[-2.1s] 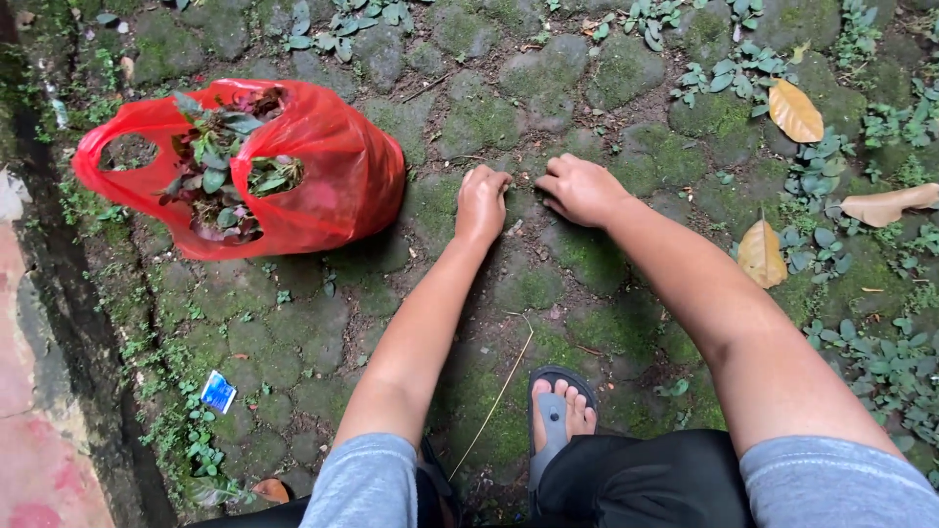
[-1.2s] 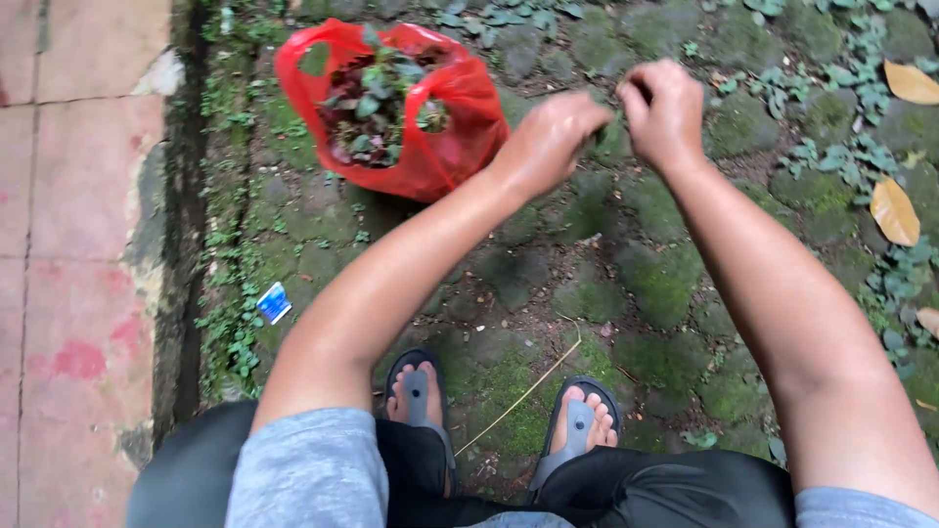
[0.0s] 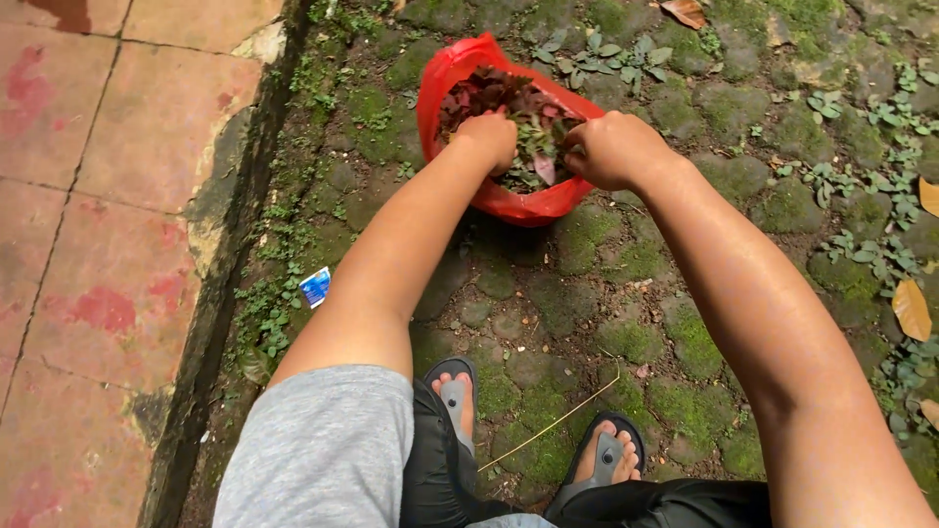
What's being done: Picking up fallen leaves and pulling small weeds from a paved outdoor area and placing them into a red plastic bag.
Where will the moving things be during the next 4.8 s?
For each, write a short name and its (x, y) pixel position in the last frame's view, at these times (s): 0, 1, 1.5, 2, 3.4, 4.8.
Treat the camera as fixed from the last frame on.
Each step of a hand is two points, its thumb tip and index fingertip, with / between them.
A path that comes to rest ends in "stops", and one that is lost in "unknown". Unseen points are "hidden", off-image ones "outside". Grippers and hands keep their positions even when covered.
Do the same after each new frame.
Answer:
red plastic bag: (511, 139) (518, 144) (612, 142) (719, 141) stops
left hand: (515, 157)/(501, 146) (464, 56)/(472, 40) unknown
right hand: (568, 161)/(570, 156) (581, 154)/(602, 150) unknown

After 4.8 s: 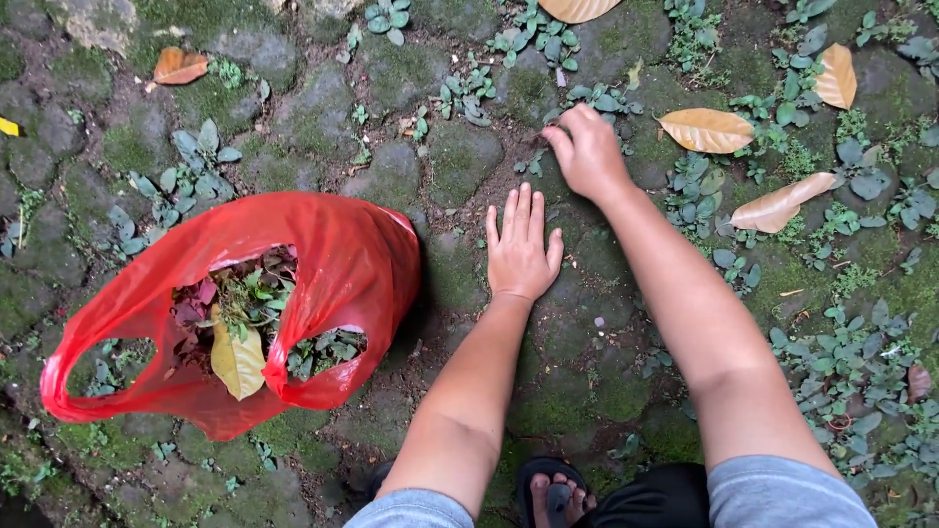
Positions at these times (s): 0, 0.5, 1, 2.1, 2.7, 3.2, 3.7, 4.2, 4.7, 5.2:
handful of weeds with roots: (552, 120) (536, 133) (581, 106) (571, 100) (601, 97) (596, 108) (620, 140) (617, 136) (627, 139) (623, 114)
right hand: (542, 132)/(559, 130) (534, 156)/(534, 151) (583, 113)/(595, 94) (537, 128)/(566, 82) (595, 94)/(604, 85) (602, 111)/(606, 111) (611, 151)/(604, 117) (609, 147)/(630, 134) (619, 145)/(633, 134) (622, 120)/(629, 94)

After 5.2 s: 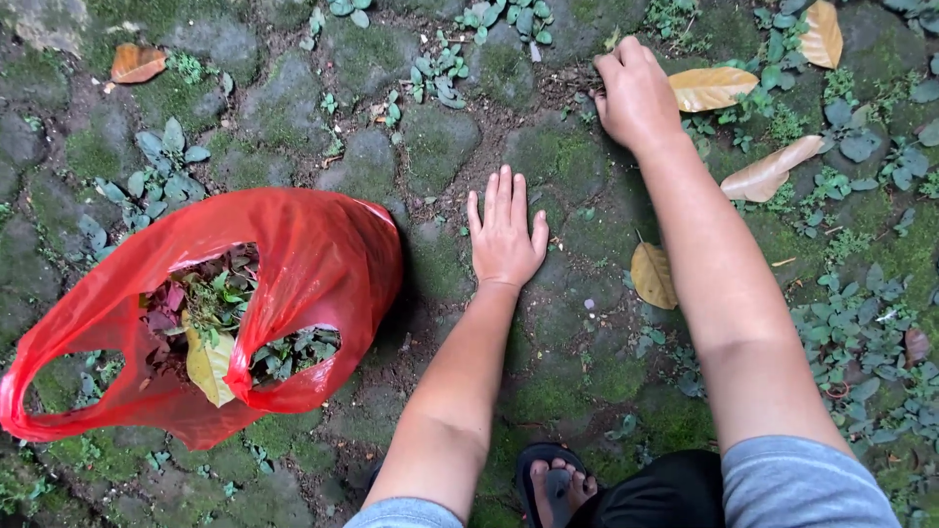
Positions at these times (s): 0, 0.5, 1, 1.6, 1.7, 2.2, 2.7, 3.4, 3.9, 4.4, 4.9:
handful of weeds with roots: (600, 88) (594, 84) (627, 68) (596, 82) (595, 81) (613, 61) (634, 52) (595, 86) (575, 96) (603, 109) (713, 120)
right hand: (599, 94)/(604, 66) (624, 91)/(605, 77) (638, 72)/(616, 62) (621, 82)/(608, 72) (622, 86)/(607, 73) (605, 59)/(600, 67) (618, 49)/(630, 46) (614, 77)/(607, 71) (572, 108)/(575, 96) (613, 109)/(621, 109) (720, 121)/(725, 128)

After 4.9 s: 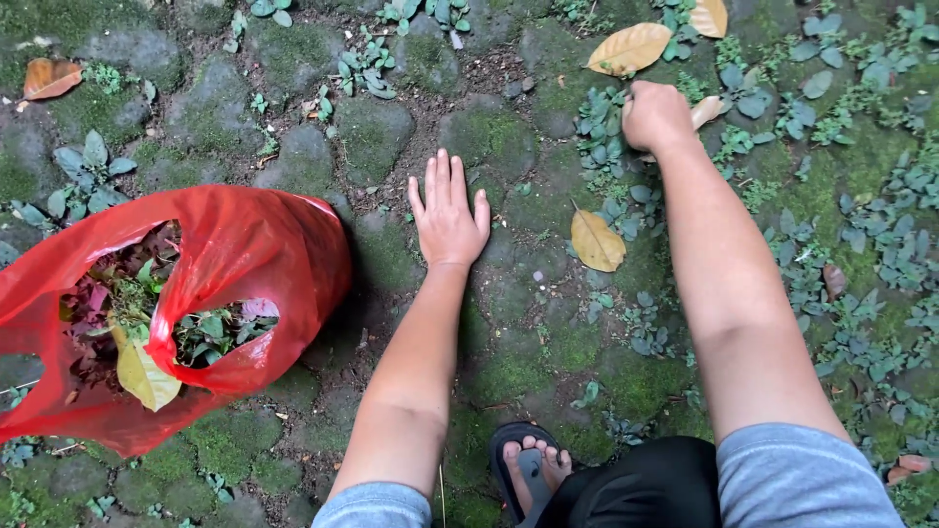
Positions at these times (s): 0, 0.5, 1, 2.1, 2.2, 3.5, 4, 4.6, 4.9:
red plastic bag: (179, 311) (179, 311) (179, 311) (179, 311) (179, 311) (179, 311) (179, 311) (179, 311) (202, 316)
rounded yellow leaf: (597, 241) (597, 241) (597, 241) (597, 241) (597, 241) (568, 275) (612, 191) (87, 325) (105, 336)
long curled tan leaf: (707, 110) (707, 110) (707, 110) (707, 110) (707, 110) (670, 144) (664, 177) (129, 314) (106, 324)
handful of weeds with roots: (625, 100) (569, 135) (172, 277) hidden hidden hidden hidden hidden hidden
left hand: (480, 192)/(456, 158) (479, 202)/(464, 168) (468, 240)/(464, 207) (446, 223)/(486, 203) (494, 231)/(506, 198) (548, 267)/(553, 256) (590, 209)/(577, 206) (147, 335)/(92, 332) (97, 337)/(62, 333)
right hand: (630, 99)/(637, 106) (556, 115)/(557, 131) (116, 284)/(169, 276) (507, 259)/(505, 201) (585, 207)/(598, 168) (664, 160)/(667, 160) (628, 190)/(630, 164) (292, 329)/(155, 283) (225, 332)/(188, 320)

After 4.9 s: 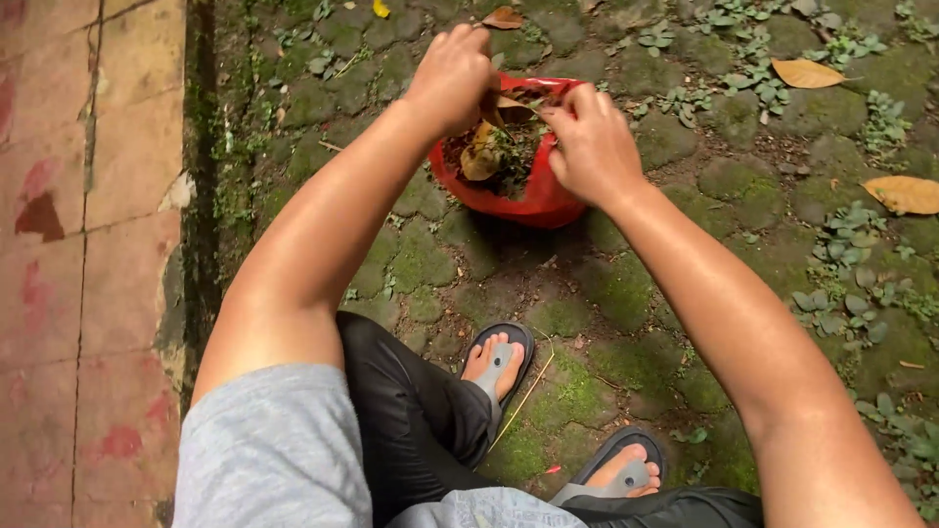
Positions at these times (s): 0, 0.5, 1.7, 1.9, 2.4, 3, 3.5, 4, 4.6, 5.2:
red plastic bag: (514, 154) (518, 147) (492, 140) stops
rounded yellow leaf: (506, 109) hidden (508, 141) stops
long curled tan leaf: (514, 103) (532, 135) (510, 97) stops
weed sprigs with an oval green leaf: hidden hidden hidden hidden hidden (833, 227) (819, 229) (801, 209) (812, 236) (820, 240)
left hand: (498, 109)/(489, 95) (511, 152)/(515, 128) (734, 211)/(734, 195) (760, 278)/(764, 260) (801, 261)/(852, 221) (821, 234)/(846, 219) (811, 234)/(808, 230) (815, 206)/(810, 206) (797, 231)/(804, 232) (798, 233)/(800, 232)
right hand: (562, 144)/(558, 122) (603, 160)/(609, 151) (836, 275)/(850, 265) (831, 324)/(857, 297) (846, 338)/(903, 313) (849, 327)/(911, 309) (846, 330)/(907, 310) (851, 332)/(912, 311) (865, 329)/(929, 302) (849, 330)/(911, 310)

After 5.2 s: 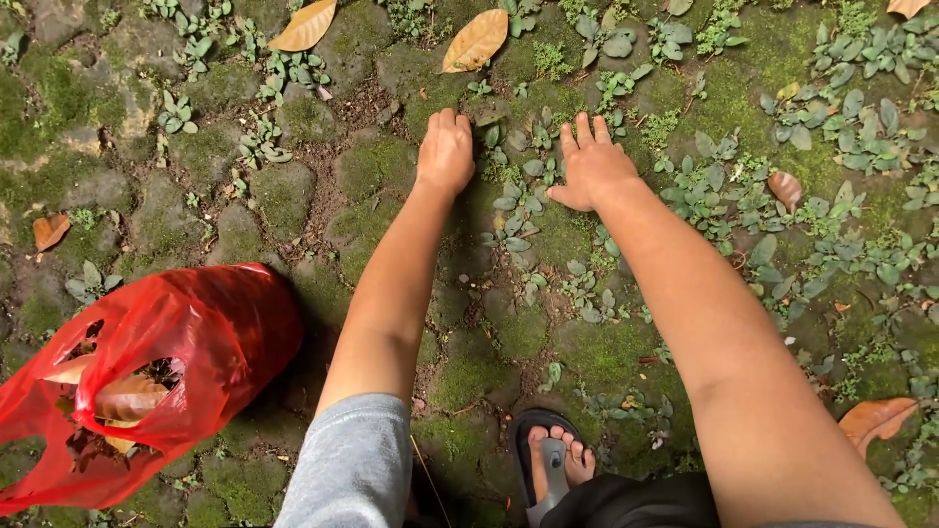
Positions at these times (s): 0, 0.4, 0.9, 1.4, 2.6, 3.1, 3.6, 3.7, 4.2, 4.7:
weed sprigs with an oval green leaf: (477, 126) (478, 121) (465, 140) (478, 132) (452, 173) (461, 207) (447, 217) stops
small green weed sprigs: hidden hidden hidden hidden hidden (482, 173) (509, 148) (511, 154) (475, 173) (522, 148)
left hand: (460, 137)/(460, 134) (468, 136)/(461, 132) (449, 148)/(447, 146) (469, 144)/(468, 131) (442, 183)/(436, 192) (458, 221)/(452, 212) (449, 233)/(441, 224) (450, 230)/(443, 222) stops
right hand: (547, 196)/(566, 132) (546, 196)/(566, 131) (547, 194)/(566, 130) (546, 193)/(566, 127) (542, 187)/(563, 121) (491, 185)/(493, 167) (511, 173)/(519, 174) (514, 169)/(522, 168) (475, 182)/(475, 171) (521, 158)/(525, 155)

